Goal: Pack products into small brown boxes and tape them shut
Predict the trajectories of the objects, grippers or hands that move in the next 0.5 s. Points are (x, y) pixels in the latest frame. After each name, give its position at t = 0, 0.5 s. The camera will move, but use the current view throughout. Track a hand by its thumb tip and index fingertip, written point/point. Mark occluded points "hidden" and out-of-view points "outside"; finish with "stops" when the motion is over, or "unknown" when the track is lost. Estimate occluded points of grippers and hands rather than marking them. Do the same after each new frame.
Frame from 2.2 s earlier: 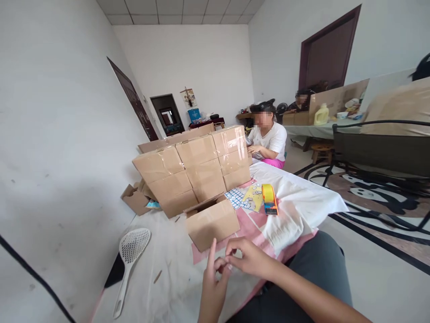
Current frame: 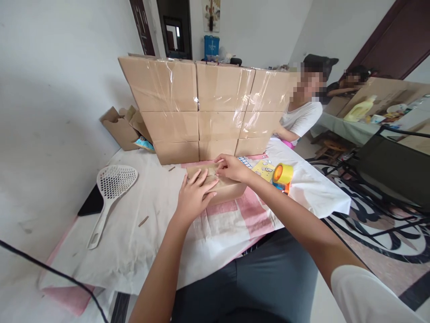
right hand: (218, 173)/(214, 165) (255, 154)/(254, 151)

